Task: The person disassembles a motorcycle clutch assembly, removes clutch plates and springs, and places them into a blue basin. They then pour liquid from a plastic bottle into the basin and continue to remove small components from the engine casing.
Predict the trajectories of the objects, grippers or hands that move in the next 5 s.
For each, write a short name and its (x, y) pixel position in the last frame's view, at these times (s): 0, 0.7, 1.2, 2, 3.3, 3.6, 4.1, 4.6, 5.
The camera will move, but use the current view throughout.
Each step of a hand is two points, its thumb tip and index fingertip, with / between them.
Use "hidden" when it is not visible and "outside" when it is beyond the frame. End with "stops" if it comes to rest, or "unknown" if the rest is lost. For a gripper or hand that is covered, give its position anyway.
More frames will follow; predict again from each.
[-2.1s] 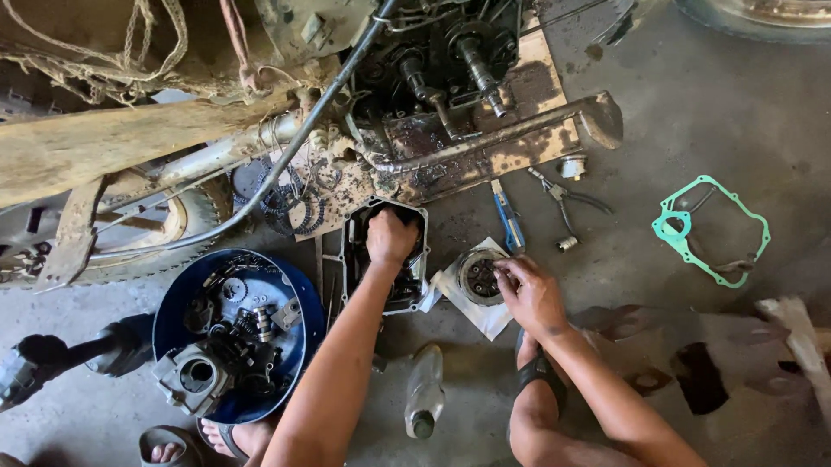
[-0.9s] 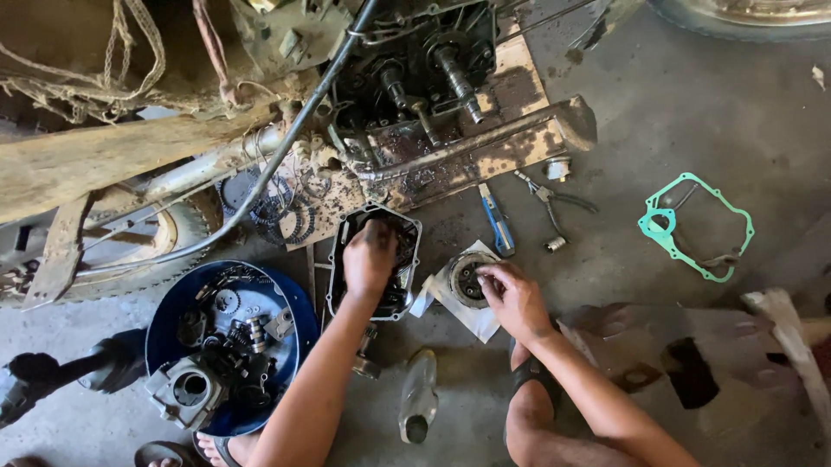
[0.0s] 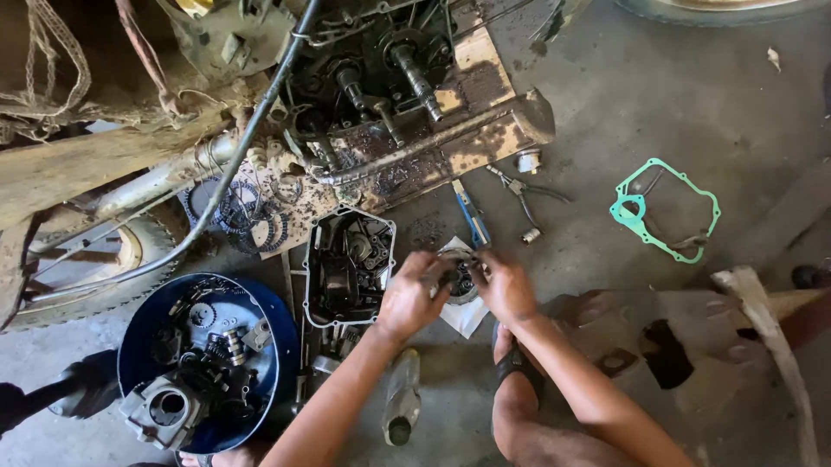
round metal clutch pressure plate: (367, 248) (367, 248) (367, 248) (363, 247) (461, 279) (460, 279) (458, 273) (458, 275) (449, 283)
left hand: (447, 285)/(447, 264) (443, 295)/(445, 289) (442, 294)/(447, 286) (367, 264)/(367, 267) (446, 290)/(457, 263) (442, 299)/(447, 267) (447, 299)/(444, 264) (444, 297)/(444, 266) (386, 242)/(417, 249)
right hand: (473, 268)/(476, 254) (459, 278)/(451, 265) (470, 267)/(468, 249) (485, 249)/(486, 236) (479, 280)/(480, 276) (472, 273)/(475, 267) (467, 274)/(472, 269) (468, 276)/(475, 271) (427, 399)/(379, 367)

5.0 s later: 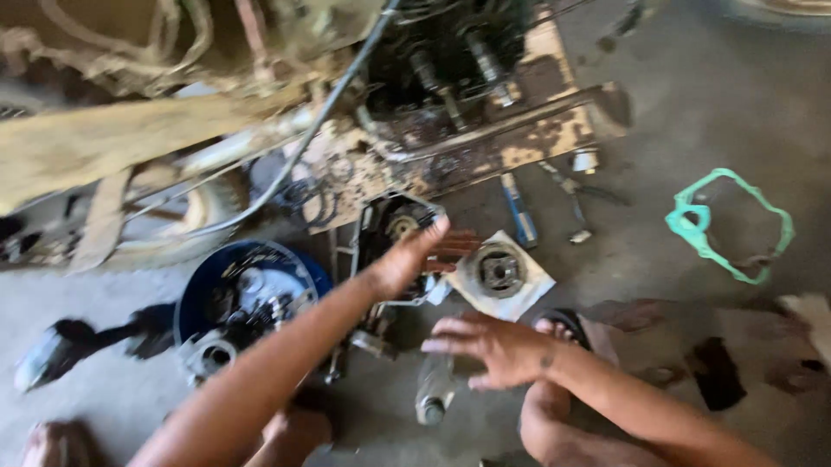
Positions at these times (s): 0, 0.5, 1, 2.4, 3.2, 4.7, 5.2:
clear plastic bottle with green cap: (435, 385) (417, 368) (376, 393) (361, 378) (366, 374) (157, 341) (149, 344)
left hand: (445, 224)/(470, 235) (287, 268)/(324, 282) (244, 254)/(294, 274) (265, 299)/(281, 290) (275, 293)/(273, 303) (188, 331)/(191, 321) (173, 340)/(180, 325)
right hand: (470, 385)/(424, 348) (407, 399)/(389, 351) (301, 359)/(340, 337) (297, 372)/(315, 346) (307, 370)/(328, 336) (282, 290)/(281, 289) (265, 281)/(267, 304)

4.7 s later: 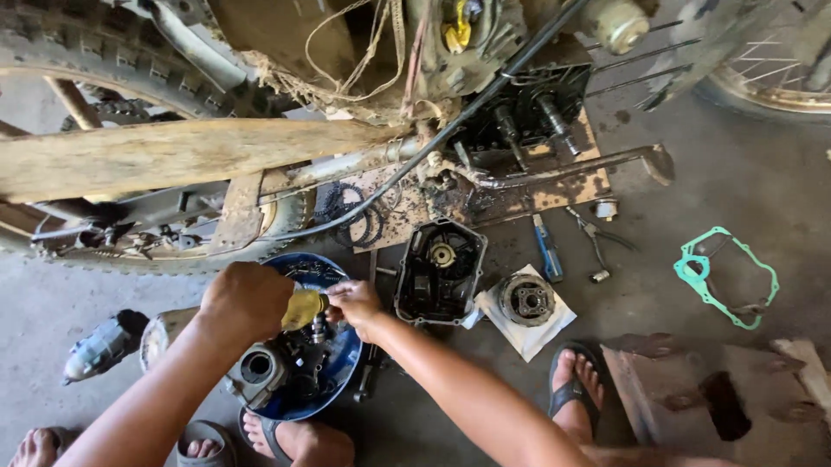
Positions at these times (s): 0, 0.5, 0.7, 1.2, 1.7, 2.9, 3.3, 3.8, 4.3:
clear plastic bottle with green cap: (223, 328) (224, 324) (223, 322) (227, 327) (229, 326) (228, 317) (316, 292) (508, 301) (532, 304)
left hand: (270, 317)/(271, 309) (255, 324)/(260, 312) (256, 321)/(258, 313) (258, 337)/(261, 321) (259, 329)/(262, 317) (252, 341)/(250, 312) (296, 307)/(301, 267) (454, 361)/(454, 345) (424, 341)/(414, 337)
right hand: (329, 295)/(326, 294) (318, 283)/(314, 306) (312, 290)/(307, 291) (312, 290)/(326, 310) (306, 285)/(324, 313) (313, 277)/(307, 299) (338, 238)/(316, 285) (496, 274)/(484, 299) (530, 281)/(513, 303)

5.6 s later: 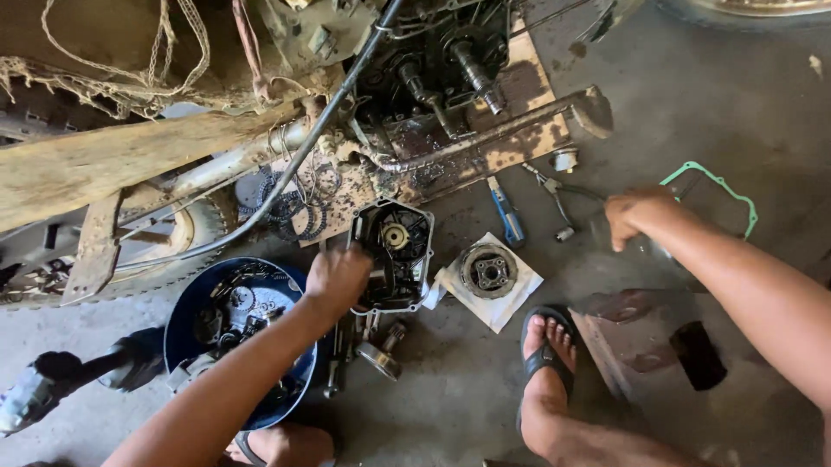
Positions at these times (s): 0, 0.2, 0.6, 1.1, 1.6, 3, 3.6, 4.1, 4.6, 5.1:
black finned cylinder block: (378, 274) (373, 274) (380, 271) (362, 238) (290, 303) hidden (265, 307) stops
small brass-coloured bearing plate: (395, 236) (395, 236) (395, 236) (395, 236) (395, 236) (395, 236) (400, 240) (392, 228) (418, 239) (449, 251)
left hand: (360, 296)/(362, 269) (364, 260)/(360, 262) (364, 248)/(364, 251) (369, 236)/(365, 236) (305, 293)/(303, 291) (349, 263)/(348, 266) (397, 245)/(397, 244) (376, 244)/(384, 229) (345, 262)/(337, 260) (419, 274)/(433, 264)
right hand: (613, 249)/(623, 219) (616, 253)/(623, 227) (576, 229)/(603, 219) (454, 241)/(453, 229) (468, 258)/(470, 249) (484, 258)/(484, 251) (479, 260)/(480, 253) (483, 259)/(485, 253) (484, 258)/(486, 252) (467, 239)/(460, 255)

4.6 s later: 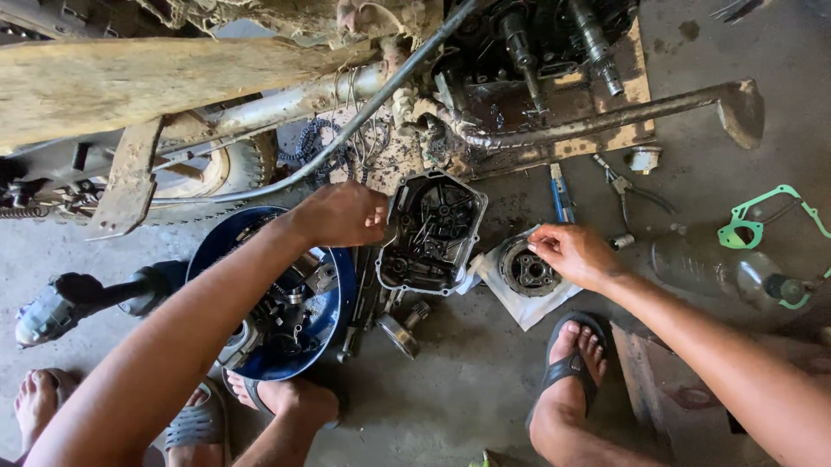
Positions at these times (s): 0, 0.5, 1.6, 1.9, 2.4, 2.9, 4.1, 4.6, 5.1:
small brass-coloured bearing plate: (466, 216) (502, 237) (528, 194) stops
left hand: (387, 230)/(378, 226) (469, 258)/(487, 250) (430, 214)/(431, 204) (434, 213)/(432, 216) (442, 221)/(443, 221) (432, 205)/(436, 209) (438, 236)/(438, 224) (436, 240)/(436, 238) (460, 251)/(457, 252)
right hand: (532, 248)/(533, 241) (524, 227)/(512, 242) (539, 241)/(545, 238) (541, 238)/(550, 238) (542, 242)/(545, 234) (528, 240)/(530, 234) (493, 311)/(492, 309) (492, 315)/(495, 309) (493, 285)/(479, 296)

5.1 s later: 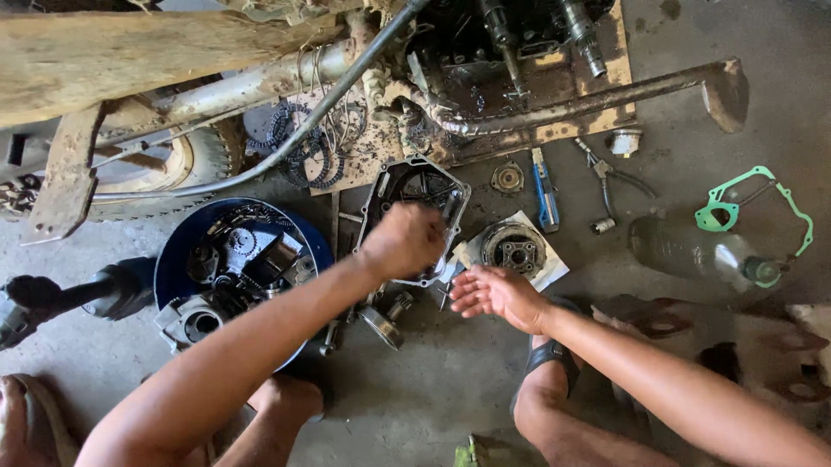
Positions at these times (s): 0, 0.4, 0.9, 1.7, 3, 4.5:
left hand: (437, 239)/(435, 240) (413, 249)/(412, 249) (403, 233)/(404, 227) (407, 231)/(410, 222) (395, 221)/(400, 215) (397, 230)/(399, 229)
right hand: (471, 273)/(458, 284) (477, 292)/(473, 304) (489, 279)/(470, 291) (467, 303)/(469, 292) stops

